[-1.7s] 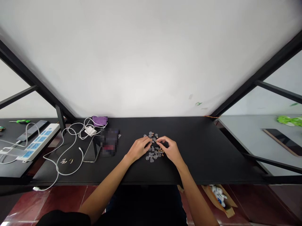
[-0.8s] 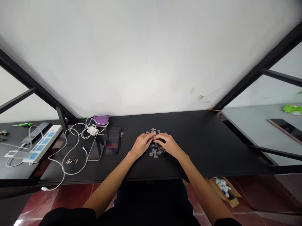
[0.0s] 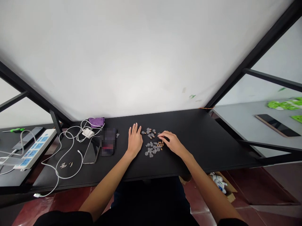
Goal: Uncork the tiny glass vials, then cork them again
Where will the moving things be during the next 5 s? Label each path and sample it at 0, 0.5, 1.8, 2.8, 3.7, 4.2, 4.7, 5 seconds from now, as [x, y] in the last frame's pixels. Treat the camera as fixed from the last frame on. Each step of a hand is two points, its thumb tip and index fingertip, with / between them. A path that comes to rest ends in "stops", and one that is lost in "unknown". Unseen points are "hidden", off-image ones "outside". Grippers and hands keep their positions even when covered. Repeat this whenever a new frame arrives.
tiny glass vial: hidden hidden hidden hidden [152, 144] [151, 144] [149, 135] [150, 134]
tiny cork stopper: hidden hidden hidden hidden hidden [161, 141] [156, 137] [152, 133]
left hand: [139, 134]/[142, 126] [139, 134]/[142, 128] [144, 136]/[147, 139] [148, 138]/[150, 140] [151, 147]/[151, 143] [151, 146]/[151, 144] [150, 135]/[148, 133] [149, 134]/[148, 133]
right hand: [160, 137]/[158, 138] [158, 138]/[154, 138] [158, 118]/[160, 124] [156, 117]/[159, 123] [158, 135]/[162, 134] [161, 141]/[162, 140] [157, 138]/[157, 136] [154, 134]/[152, 134]

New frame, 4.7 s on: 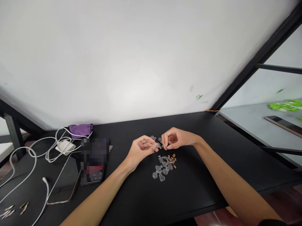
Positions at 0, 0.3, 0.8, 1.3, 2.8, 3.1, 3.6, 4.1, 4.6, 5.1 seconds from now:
tiny glass vial: [156, 146] [157, 146] [156, 144] [157, 145] [162, 150] [160, 147] [159, 146] [161, 148] hidden hidden
tiny cork stopper: [166, 149] [160, 143] [159, 143] [159, 146] [161, 150] [160, 148] [159, 146] hidden hidden hidden
tiny glass vial: hidden hidden hidden hidden hidden hidden hidden [161, 158] [161, 150] [157, 149]
left hand: [158, 147]/[154, 144] [157, 146]/[154, 144] [157, 144]/[155, 142] [156, 144]/[157, 142] [161, 158]/[162, 157] [161, 159]/[163, 159] [162, 162]/[164, 159] [162, 161]/[162, 158] [160, 153]/[162, 151] [159, 149]/[155, 148]
right hand: [168, 150]/[167, 148] [163, 145]/[160, 144] [161, 147]/[160, 142] [160, 149]/[159, 145] [162, 152]/[161, 150] [160, 150]/[159, 148] [160, 149]/[159, 145] [173, 156]/[173, 153] [174, 160]/[174, 156] [172, 157]/[172, 154]

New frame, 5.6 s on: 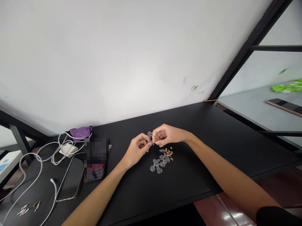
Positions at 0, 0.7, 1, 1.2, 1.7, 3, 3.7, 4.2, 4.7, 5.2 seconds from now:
tiny cork stopper: [153, 143] [151, 141] [150, 141] [150, 141] [150, 141] [154, 137] [155, 142] [151, 146] [149, 149] hidden
left hand: [154, 142]/[150, 143] [148, 136]/[147, 140] [148, 136]/[147, 140] [148, 136]/[147, 139] [148, 137]/[146, 140] [147, 135]/[146, 141] [145, 134]/[143, 139] [142, 139]/[144, 138] [144, 140]/[146, 140] [156, 150]/[157, 153]
right hand: [156, 145]/[155, 143] [152, 143]/[153, 140] [152, 143]/[152, 140] [152, 144]/[153, 140] [151, 142]/[151, 140] [154, 136]/[155, 137] [156, 142]/[156, 142] [152, 146]/[154, 147] [153, 143]/[155, 142] [168, 152]/[167, 149]

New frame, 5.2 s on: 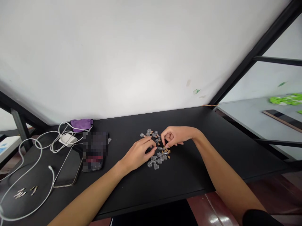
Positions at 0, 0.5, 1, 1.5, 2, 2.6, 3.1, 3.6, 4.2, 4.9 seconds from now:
tiny glass vial: [159, 149] [159, 148] [154, 142] [152, 140] [152, 140] [151, 141] [152, 141] [152, 141] [152, 141] [153, 145]
tiny cork stopper: hidden hidden hidden [164, 148] [156, 138] [154, 139] [153, 139] [153, 140] [153, 142] [154, 146]
left hand: [155, 147]/[156, 149] [157, 150]/[159, 147] [153, 144]/[153, 144] [151, 142]/[152, 141] [151, 141]/[151, 141] [153, 141]/[151, 141] [153, 142]/[151, 141] [153, 142]/[152, 141] [149, 140]/[153, 134] [147, 139]/[150, 138]
right hand: [166, 149]/[165, 147] [162, 148]/[162, 147] [158, 143]/[158, 142] [164, 150]/[164, 148] [157, 139]/[158, 138] [155, 141]/[155, 138] [155, 141]/[155, 138] [155, 143]/[155, 139] [155, 143]/[154, 142] [155, 147]/[154, 146]

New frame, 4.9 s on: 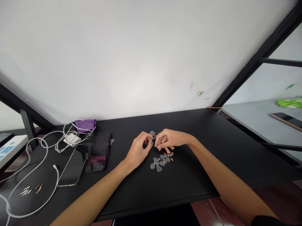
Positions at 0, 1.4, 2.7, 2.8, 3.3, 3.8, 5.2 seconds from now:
tiny glass vial: hidden [162, 155] [152, 138] stops
tiny cork stopper: hidden [170, 147] [154, 139] [155, 139] [154, 139] stops
left hand: [150, 141]/[153, 140] [162, 156]/[163, 156] [152, 137]/[152, 139] [152, 136]/[152, 138] [152, 137]/[153, 137] [151, 136]/[152, 134] [149, 138]/[154, 132]
right hand: [158, 149]/[156, 148] [171, 149]/[171, 148] [155, 141]/[156, 139] [155, 141]/[155, 139] [155, 141]/[153, 139] [155, 140]/[154, 137] [154, 138]/[152, 138]

